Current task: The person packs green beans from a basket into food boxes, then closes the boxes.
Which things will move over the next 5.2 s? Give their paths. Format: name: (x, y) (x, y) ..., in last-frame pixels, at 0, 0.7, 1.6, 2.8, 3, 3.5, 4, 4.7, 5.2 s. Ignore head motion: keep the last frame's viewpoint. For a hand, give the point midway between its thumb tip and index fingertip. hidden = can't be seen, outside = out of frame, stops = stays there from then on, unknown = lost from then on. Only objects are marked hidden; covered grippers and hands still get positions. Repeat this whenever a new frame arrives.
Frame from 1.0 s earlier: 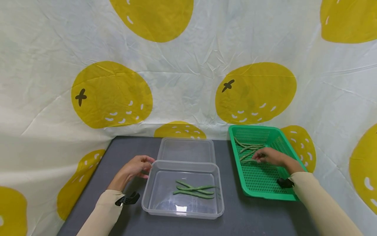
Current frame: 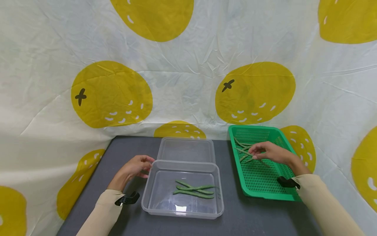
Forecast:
green bean: (252, 155) (237, 155) (222, 160) (201, 166) (195, 177) stops
right hand: (256, 156) (243, 158) (224, 161) (204, 168) (202, 165) (215, 160) (229, 154) (243, 150) (250, 150)

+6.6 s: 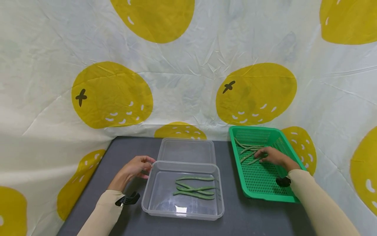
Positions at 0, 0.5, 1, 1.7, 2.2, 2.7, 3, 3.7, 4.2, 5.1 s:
green bean: (260, 158) (259, 165) (259, 162) (259, 157) (254, 154) (248, 153) (242, 154) (227, 160) (214, 164) (194, 192)
right hand: (261, 160) (259, 164) (260, 164) (261, 156) (255, 154) (248, 155) (243, 156) (228, 163) (216, 168) (201, 172)

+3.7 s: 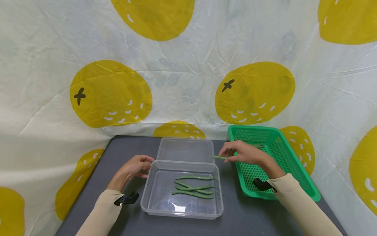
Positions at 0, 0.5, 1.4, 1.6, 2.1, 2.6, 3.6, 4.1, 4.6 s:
green bean: (226, 158) (213, 162) (193, 191) stops
right hand: (227, 161) (215, 165) (200, 169) (205, 168) (219, 159) (233, 153) (247, 151) (249, 153) (251, 157)

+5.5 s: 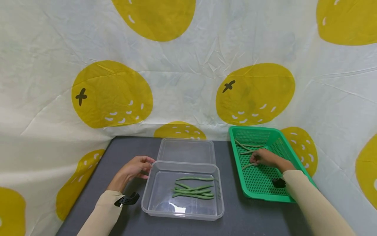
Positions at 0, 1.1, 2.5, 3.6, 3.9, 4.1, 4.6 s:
green bean: (255, 164) (253, 152) (232, 156) (201, 168) (192, 176) stops
right hand: (257, 164) (260, 155) (234, 158) (207, 171) (204, 169) (208, 167) (222, 157)

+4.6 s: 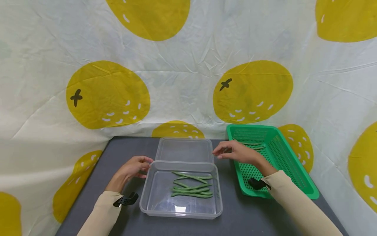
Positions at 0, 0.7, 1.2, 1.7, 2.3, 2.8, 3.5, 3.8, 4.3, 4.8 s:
green bean: (253, 149) (253, 149) (253, 149) (253, 149) (251, 150) (255, 154) (253, 149) (249, 147) (236, 151) (225, 155)
right hand: (220, 157) (236, 146) (243, 140) (244, 142) (248, 150) (254, 155) (251, 150) (247, 148) (235, 153) (222, 156)

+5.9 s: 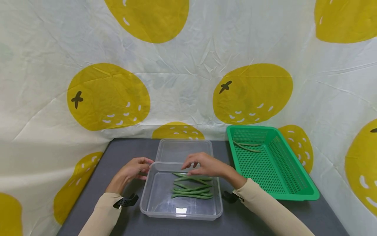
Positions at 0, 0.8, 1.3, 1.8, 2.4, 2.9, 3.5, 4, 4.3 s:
right hand: (189, 174) (207, 166) (221, 156) (233, 146) (244, 143) (248, 148) (252, 153) (254, 152) (255, 151)

